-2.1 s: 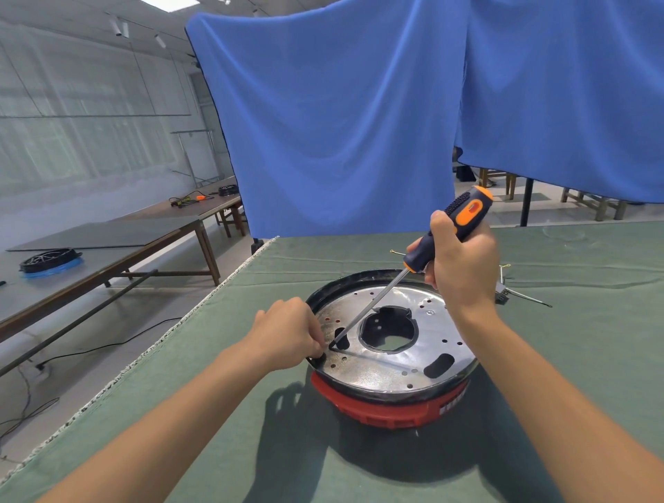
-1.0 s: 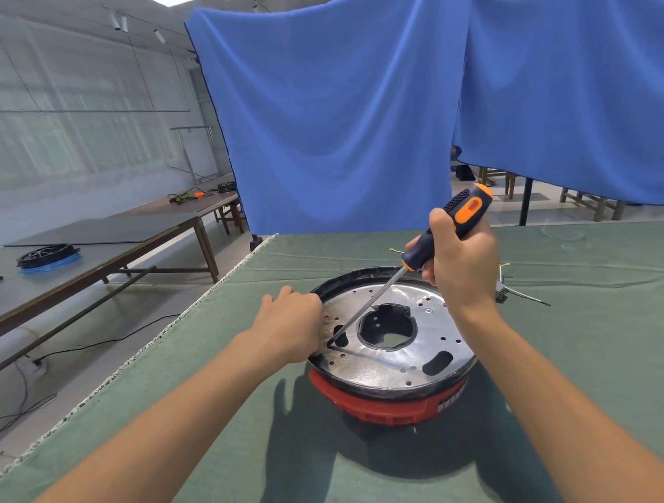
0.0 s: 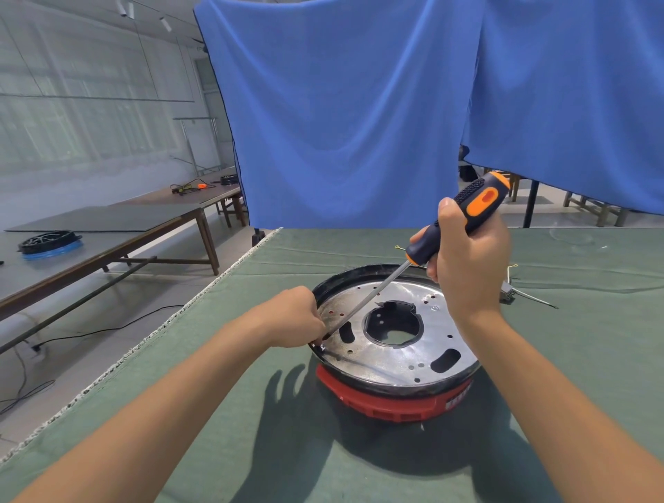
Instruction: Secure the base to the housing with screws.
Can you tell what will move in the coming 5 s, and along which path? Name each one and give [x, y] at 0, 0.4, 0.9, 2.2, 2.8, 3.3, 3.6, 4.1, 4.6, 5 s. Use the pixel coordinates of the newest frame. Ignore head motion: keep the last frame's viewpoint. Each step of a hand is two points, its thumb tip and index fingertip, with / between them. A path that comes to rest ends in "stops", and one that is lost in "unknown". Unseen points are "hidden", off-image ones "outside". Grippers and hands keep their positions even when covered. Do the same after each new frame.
black and orange screwdriver: [427, 243] [425, 245] [422, 247] [392, 240] [368, 230] [371, 234] [376, 233] [376, 233] [340, 229] [325, 222]
left hand: [311, 325]/[315, 329] [313, 333]/[303, 328] [313, 334]/[308, 337] [312, 328]/[302, 331] [309, 326]/[299, 327] [308, 330]/[301, 331] [314, 338]/[314, 341] [318, 337]/[315, 326] [323, 343]/[312, 336] [318, 337]/[313, 328]
right hand: [447, 201]/[448, 220] [444, 203]/[445, 223] [438, 203]/[437, 224] [395, 186]/[406, 207] [358, 176]/[384, 194] [364, 179]/[387, 196] [372, 178]/[393, 198] [371, 179]/[391, 197] [322, 176]/[354, 179] [306, 144]/[318, 157]

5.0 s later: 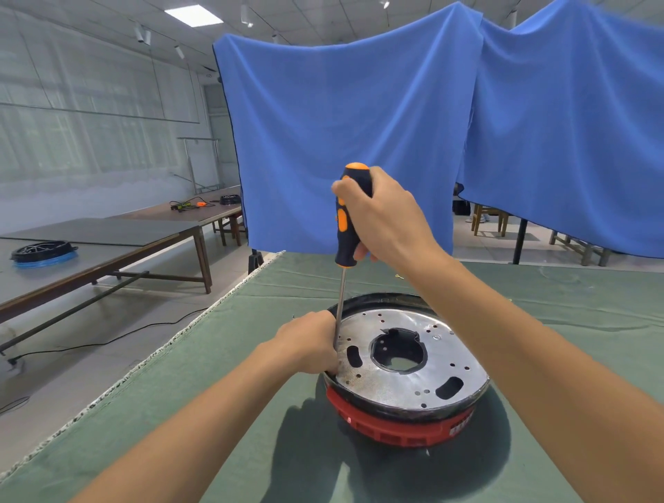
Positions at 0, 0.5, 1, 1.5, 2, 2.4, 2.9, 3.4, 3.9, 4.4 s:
black and orange screwdriver: [347, 252] [333, 253] [331, 253] [330, 255] [332, 259] [327, 263] [323, 263] [324, 268] [333, 267] [326, 269]
left hand: [327, 360]/[324, 350] [328, 364]/[327, 354] [328, 359]/[328, 350] [352, 368]/[329, 369] [324, 347]/[330, 360] [323, 348]/[333, 354] [325, 347]/[336, 348] stops
right hand: [336, 184]/[343, 195] [304, 174]/[320, 163] [315, 185]/[329, 196] [312, 205]/[323, 205] [304, 209]/[327, 209] [298, 198]/[326, 195] [302, 198]/[318, 200] [306, 195]/[321, 199] [312, 196]/[336, 205] [307, 199]/[324, 206]

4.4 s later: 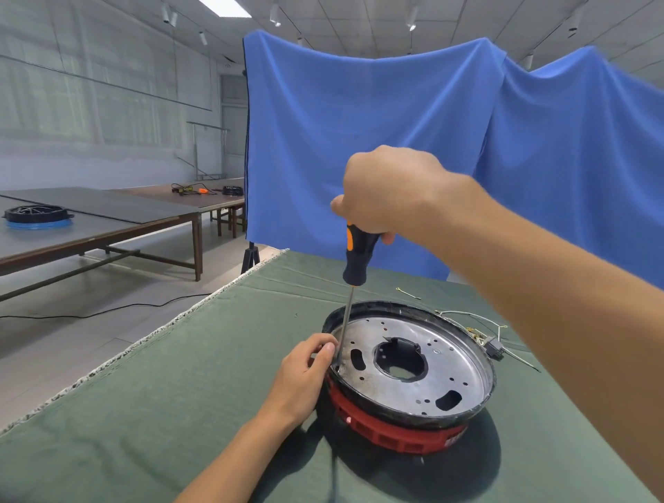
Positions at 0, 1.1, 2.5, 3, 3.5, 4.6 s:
black and orange screwdriver: [356, 270] [361, 274] [350, 267] [368, 248] [380, 297] [392, 333]
left hand: [329, 345]/[342, 347] [329, 344]/[343, 344] [328, 344]/[341, 343] [326, 343]/[344, 339] [330, 339]/[333, 350] [299, 307]/[297, 314]
right hand: [347, 201]/[364, 210] [340, 222]/[369, 225] [324, 217]/[341, 199] [365, 185]/[380, 184] [393, 299]/[413, 291] [384, 346]/[392, 354]

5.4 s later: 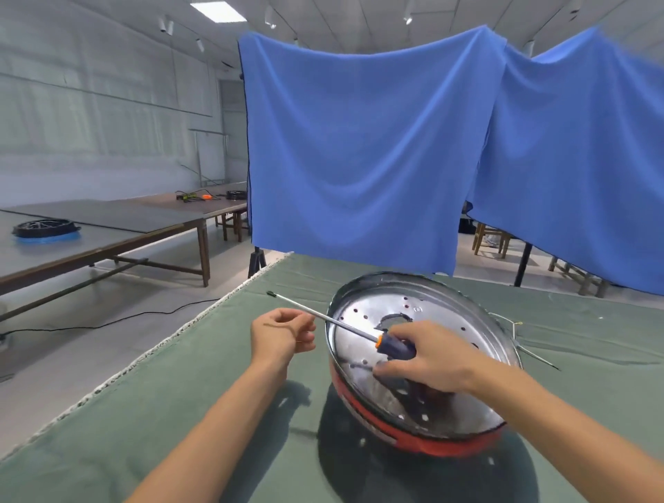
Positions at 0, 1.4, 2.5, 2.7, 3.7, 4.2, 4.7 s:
black and orange screwdriver: [384, 343] [407, 345] [409, 347] [406, 346] [427, 294] [460, 272] [463, 275]
round metal cooker housing with red base: [420, 363] [414, 394] [416, 396] [418, 397] [414, 399] [405, 363] [382, 321]
left hand: [312, 316]/[310, 320] [294, 293]/[304, 295] [303, 292]/[313, 297] [296, 298]/[306, 301] [333, 326]/[331, 350] [331, 302]/[337, 327] [303, 281]/[331, 283]
right hand: [370, 365]/[401, 357] [381, 350]/[414, 359] [382, 353]/[408, 368] [432, 351]/[411, 332] [428, 285]/[430, 287] [471, 261]/[475, 267] [476, 265]/[474, 269]

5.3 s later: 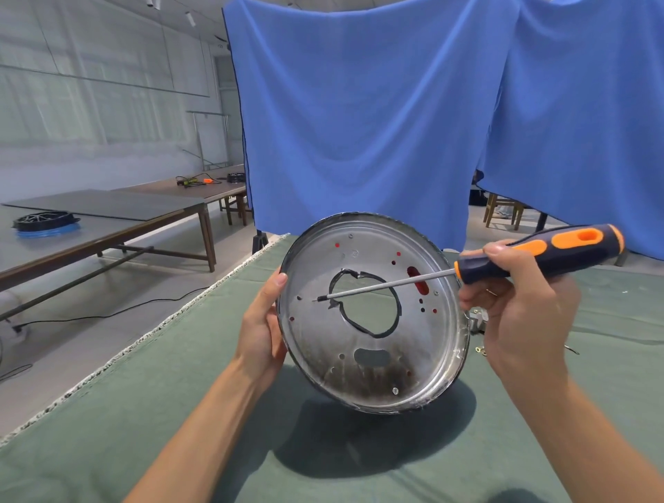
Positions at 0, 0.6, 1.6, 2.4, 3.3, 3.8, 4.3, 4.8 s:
black and orange screwdriver: [475, 269] [449, 276] [382, 205] [362, 230] [368, 243] [359, 242] [366, 247] [352, 256]
round metal cooker housing with red base: [372, 312] [374, 310] [370, 322] [432, 379] [430, 388] stops
left hand: [287, 277]/[311, 272] [290, 275]/[310, 267] [296, 279]/[305, 283] [335, 327]/[347, 362] [358, 324]/[362, 343] [360, 329]/[365, 336] [367, 343]/[364, 345] [321, 343]/[341, 327]
right hand: [485, 249]/[485, 260] [456, 255]/[447, 263] [355, 199]/[385, 214] [339, 210]/[365, 210] [367, 152]/[372, 138] [343, 171]/[354, 172] [347, 173]/[376, 190] [320, 176]/[363, 184]

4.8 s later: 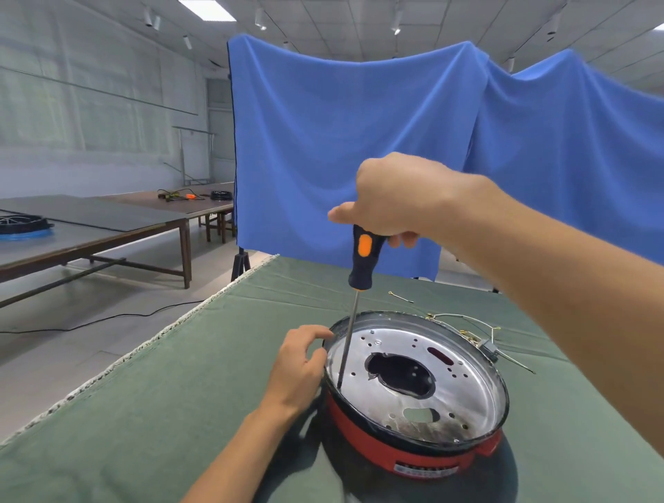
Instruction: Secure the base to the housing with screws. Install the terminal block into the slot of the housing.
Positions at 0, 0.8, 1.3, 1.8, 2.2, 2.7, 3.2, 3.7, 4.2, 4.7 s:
black and orange screwdriver: [361, 276] [364, 274] [371, 277] [375, 279] [387, 277] [392, 278] [372, 251] [453, 292] [489, 275] [435, 298]
round metal cooker housing with red base: [413, 392] [413, 392] [413, 392] [413, 392] [413, 392] [413, 392] [413, 392] [415, 391] [395, 326] [367, 363]
left hand: [321, 353]/[337, 340] [325, 352]/[340, 344] [325, 352]/[340, 343] [325, 353]/[339, 344] [325, 352]/[340, 343] [325, 350]/[342, 342] [327, 350]/[342, 342] [375, 360]/[360, 389] [312, 263]/[320, 308] [278, 317]/[304, 333]
right hand: [340, 211]/[374, 220] [345, 233]/[370, 223] [344, 231]/[384, 236] [359, 233]/[381, 231] [374, 233]/[402, 229] [400, 221]/[421, 231] [377, 187]/[398, 191] [492, 266]/[497, 285] [532, 286]/[536, 297] [456, 321]/[474, 322]

